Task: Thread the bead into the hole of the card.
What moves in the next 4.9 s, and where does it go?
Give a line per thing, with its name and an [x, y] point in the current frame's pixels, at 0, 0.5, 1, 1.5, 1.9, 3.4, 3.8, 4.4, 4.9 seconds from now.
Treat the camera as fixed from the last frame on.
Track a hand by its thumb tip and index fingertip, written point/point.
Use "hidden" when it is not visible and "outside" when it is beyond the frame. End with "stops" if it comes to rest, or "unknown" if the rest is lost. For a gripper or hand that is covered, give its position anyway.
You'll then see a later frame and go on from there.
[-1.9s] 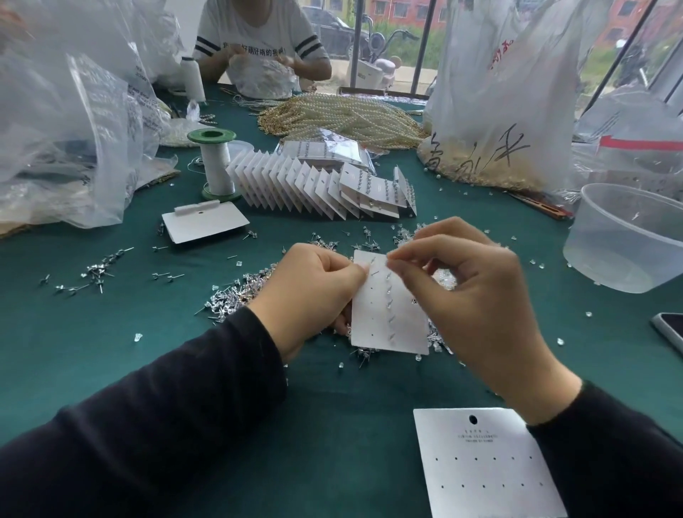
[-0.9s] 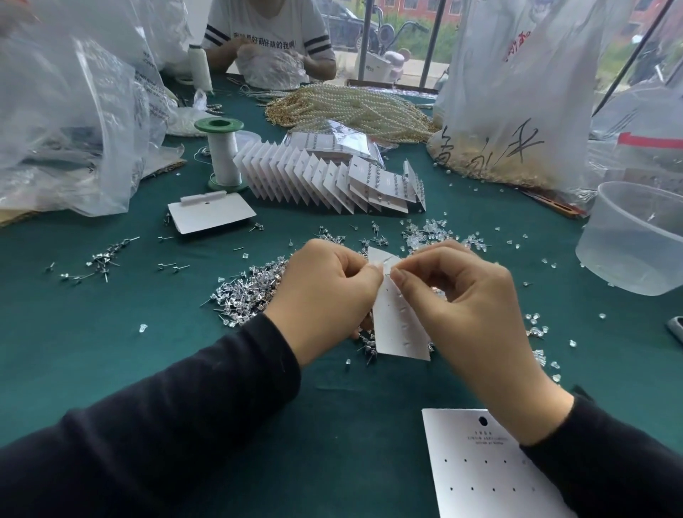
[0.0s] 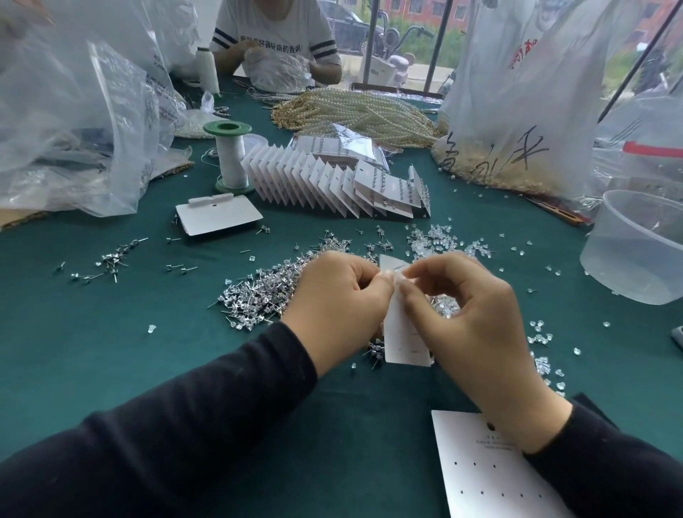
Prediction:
white earring display card: [404, 312] [394, 318] [390, 313] [394, 317] [393, 318] hidden [416, 303] [414, 308] [404, 306]
left hand: [387, 269]/[374, 310] [388, 267]/[356, 305] [397, 265]/[371, 300] [396, 263]/[365, 304] [394, 263]/[366, 306] [345, 251]/[357, 242] [406, 291]/[417, 258] [402, 301]/[409, 284] [401, 297]/[405, 281]

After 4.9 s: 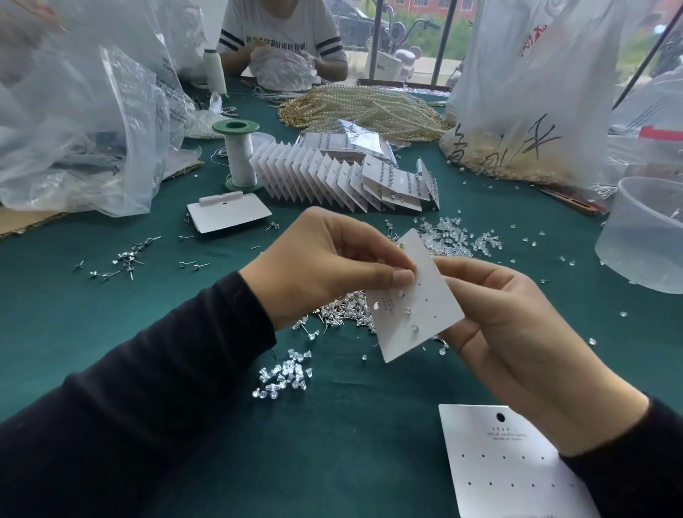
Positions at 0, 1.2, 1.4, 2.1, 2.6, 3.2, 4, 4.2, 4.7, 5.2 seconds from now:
white earring display card: [413, 296] [388, 253] [370, 247] [378, 262] [383, 275] [388, 279] [402, 288] [402, 287] [406, 281] [406, 283]
left hand: [410, 287]/[414, 272] [376, 216]/[359, 275] [351, 219]/[360, 255] [360, 234]/[367, 274] [369, 246]/[361, 287] [373, 251]/[368, 290] [385, 256]/[369, 290] [388, 255]/[367, 291] [391, 247]/[376, 288] [392, 247]/[372, 283]
right hand: [431, 290]/[408, 278] [535, 194]/[541, 169] [490, 278]/[483, 276] [467, 260]/[474, 265] [465, 278]/[463, 283] [468, 256]/[466, 256] [405, 265]/[402, 265] [402, 266]/[399, 266] [413, 254]/[411, 255] [406, 261]/[405, 262]

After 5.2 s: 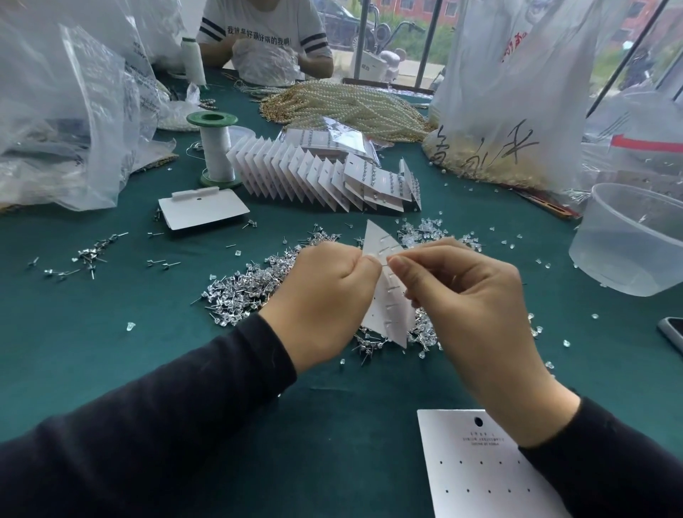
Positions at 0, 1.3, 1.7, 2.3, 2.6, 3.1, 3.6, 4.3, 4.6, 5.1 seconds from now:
white earring display card: [386, 285] [383, 295] [400, 276] [408, 277] [414, 276] [415, 289] [406, 294] [400, 282] [403, 279] [397, 286]
left hand: [372, 248]/[351, 285] [377, 256]/[345, 299] [341, 235]/[328, 260] [268, 257]/[267, 259] [267, 254]/[272, 260] [403, 271]/[412, 262] [400, 278]/[411, 275] [406, 235]/[374, 267] [414, 270]/[386, 306] [416, 251]/[412, 295]
right hand: [387, 263]/[385, 263] [385, 280]/[374, 281] [404, 263]/[400, 261] [409, 259]/[409, 258] [409, 261]/[411, 260] [397, 293]/[367, 255] [402, 296]/[374, 264] [398, 270]/[398, 270] [409, 263]/[404, 264] [415, 254]/[407, 259]

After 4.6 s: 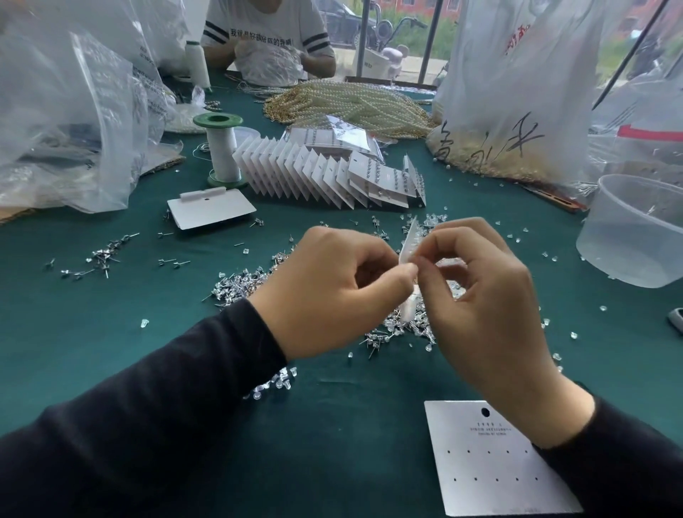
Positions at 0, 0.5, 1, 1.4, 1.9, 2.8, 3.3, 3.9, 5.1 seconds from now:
white earring display card: [409, 272] [402, 280] [387, 292] [358, 253] [357, 249] [370, 266] [363, 263] [370, 268] [371, 276]
left hand: [420, 264]/[392, 299] [421, 245]/[418, 288] [380, 284]/[392, 310] [340, 250]/[346, 263] [344, 258]/[355, 273] [349, 272]/[359, 289] [342, 264]/[353, 287] [350, 263]/[367, 290] [356, 274]/[350, 306]
right hand: [414, 258]/[410, 259] [421, 248]/[413, 253] [402, 263]/[395, 273] [473, 252]/[460, 240] [447, 273]/[442, 277] [412, 247]/[402, 237] [401, 258]/[399, 247] [387, 264]/[388, 256] [363, 279]/[360, 270]

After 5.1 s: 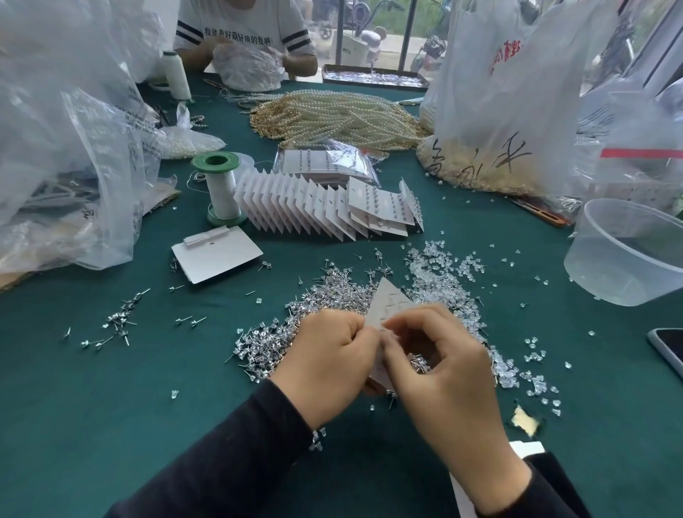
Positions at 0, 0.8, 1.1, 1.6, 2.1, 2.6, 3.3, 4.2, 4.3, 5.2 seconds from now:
white earring display card: [385, 329] [387, 337] [385, 326] [415, 326] [417, 327] [403, 340] [396, 346] [357, 285] [358, 286] [383, 299]
left hand: [371, 328]/[368, 359] [374, 331]/[365, 360] [384, 286]/[376, 335] [258, 307]/[261, 316] [394, 342]/[395, 336] [387, 333]/[395, 335] [388, 315]/[392, 342] [343, 317]/[350, 315] [345, 316]/[350, 316] [366, 321]/[368, 328]
right hand: [380, 336]/[378, 332] [378, 343]/[376, 343] [387, 323]/[387, 324] [415, 306]/[419, 306] [398, 328]/[370, 311] [396, 328]/[385, 324] [392, 324]/[387, 326] [441, 321]/[445, 332] [441, 317]/[445, 331] [397, 318]/[396, 316]

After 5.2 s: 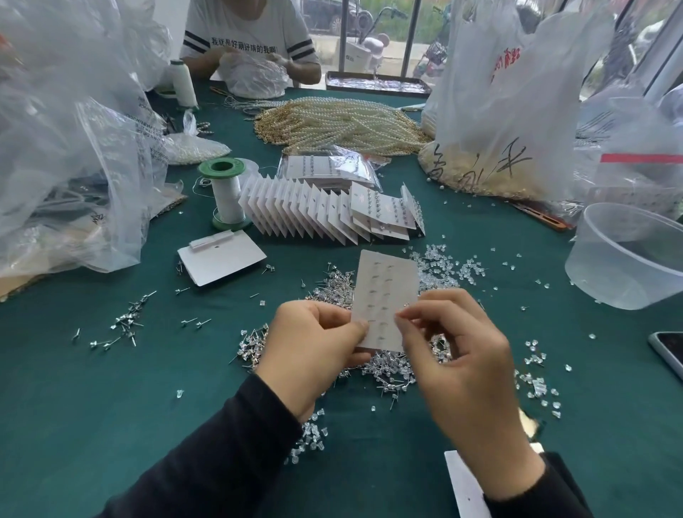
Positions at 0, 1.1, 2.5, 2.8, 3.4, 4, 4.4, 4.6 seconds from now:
white earring display card: [384, 301] [383, 307] [419, 325] [419, 320] [381, 355] [384, 357] [402, 325] [399, 327]
left hand: [367, 323]/[369, 329] [373, 325]/[386, 334] [290, 313]/[286, 310] [289, 293]/[290, 301] [401, 293]/[393, 299] [403, 300]/[395, 304] [412, 322]/[403, 313] [389, 313]/[395, 305]
right hand: [397, 319]/[396, 317] [381, 327]/[378, 325] [429, 307]/[427, 311] [424, 306]/[429, 308] [378, 333]/[356, 319] [380, 329]/[364, 322] [414, 308]/[409, 309] [417, 308]/[410, 309]

